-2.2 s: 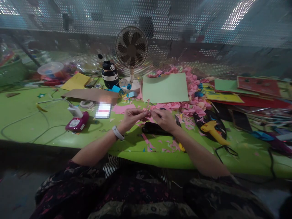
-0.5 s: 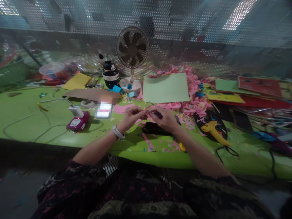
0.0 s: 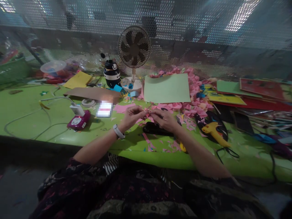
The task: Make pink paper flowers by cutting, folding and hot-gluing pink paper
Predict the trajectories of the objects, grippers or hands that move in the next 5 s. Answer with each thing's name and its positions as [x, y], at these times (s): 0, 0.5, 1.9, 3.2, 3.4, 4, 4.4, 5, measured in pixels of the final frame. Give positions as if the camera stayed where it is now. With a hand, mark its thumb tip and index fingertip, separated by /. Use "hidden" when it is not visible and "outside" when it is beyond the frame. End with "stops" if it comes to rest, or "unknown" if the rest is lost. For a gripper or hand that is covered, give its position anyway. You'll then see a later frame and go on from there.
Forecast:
pink paper petal piece: [147, 111] [149, 110] [147, 109] [148, 107] [148, 104] [148, 105] [147, 108] [146, 109]
left hand: [149, 112]/[146, 115] [150, 113]/[146, 115] [147, 109]/[145, 112] stops
right hand: [150, 115]/[148, 117] [150, 115]/[148, 119] [148, 116]/[147, 114] [149, 114]/[146, 111] [149, 115]/[147, 112] [150, 114]/[146, 112] stops

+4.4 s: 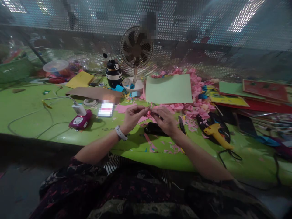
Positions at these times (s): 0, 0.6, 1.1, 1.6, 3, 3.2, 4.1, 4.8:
right hand: [152, 115]/[148, 112] [151, 115]/[146, 111] [151, 116]/[146, 112] [151, 116]/[146, 112] [151, 115]/[148, 110] [157, 111]/[153, 109] [157, 111]/[156, 110] [151, 114]/[151, 110]

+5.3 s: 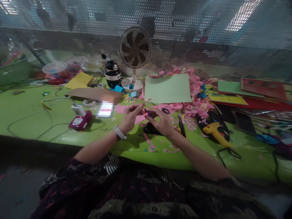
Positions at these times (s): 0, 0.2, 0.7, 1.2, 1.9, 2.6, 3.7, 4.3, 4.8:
pink paper petal piece: [146, 102] [147, 103] [148, 102] [149, 102] [146, 105] [147, 106] [149, 106] [149, 109] [148, 111]
left hand: [144, 105]/[143, 109] [146, 106]/[144, 108] [145, 107]/[145, 106] [145, 107]/[145, 106] [145, 107]/[145, 107] [146, 108]/[145, 108] [148, 109]/[146, 109] [149, 111]/[147, 110] [148, 112]/[147, 111]
right hand: [146, 116]/[146, 112] [149, 114]/[146, 111] [151, 113]/[147, 111] [150, 113]/[147, 110] [149, 115]/[146, 111] [151, 113]/[147, 110] stops

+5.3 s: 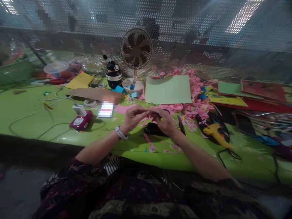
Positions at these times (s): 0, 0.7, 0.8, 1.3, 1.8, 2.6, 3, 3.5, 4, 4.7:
pink paper petal piece: [150, 112] [144, 104] [141, 103] [149, 110] [147, 113] [142, 109] [139, 113] [139, 110] [140, 109] [143, 106]
left hand: [150, 114]/[149, 113] [145, 106]/[142, 108] [142, 103]/[140, 106] [149, 112]/[148, 110] [152, 116]/[152, 114] [146, 111]/[146, 109] [145, 114]/[144, 112] [144, 111]/[144, 111] [145, 110]/[144, 109] [146, 109]/[144, 105]
right hand: [152, 115]/[147, 112] [154, 112]/[150, 114] [154, 111]/[151, 112] [161, 113]/[163, 115] [153, 116]/[149, 112] [155, 113]/[152, 111] [157, 118]/[155, 119] [157, 120]/[155, 121] [164, 112]/[162, 112] [213, 133]/[216, 131]

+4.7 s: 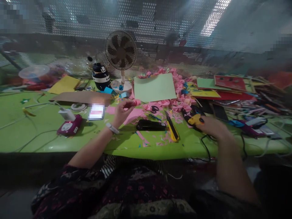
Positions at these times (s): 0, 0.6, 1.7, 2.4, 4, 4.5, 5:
yellow hot glue gun: [197, 120] [196, 120] hidden [152, 100] [157, 98] [153, 105] [151, 107]
pink paper petal piece: [133, 104] [134, 106] [135, 110] [141, 114] [142, 108] [136, 103] [136, 102]
left hand: [136, 107]/[134, 104] [135, 109]/[137, 107] [136, 112]/[136, 104] [139, 116]/[139, 103] [142, 111]/[141, 110] [138, 105]/[134, 108] [137, 104]/[134, 107]

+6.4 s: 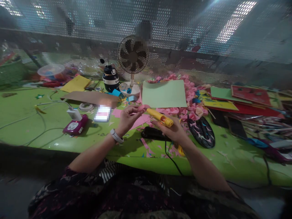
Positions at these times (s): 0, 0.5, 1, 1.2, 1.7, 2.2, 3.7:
yellow hot glue gun: [160, 117] [160, 117] [160, 117] [160, 117] [177, 123] [192, 120] [207, 131]
right hand: [152, 122]/[157, 125] [152, 122]/[158, 125] [152, 122]/[157, 126] [151, 122]/[158, 126] [170, 126]/[174, 125] [188, 125]/[197, 119] [205, 131]/[209, 127]

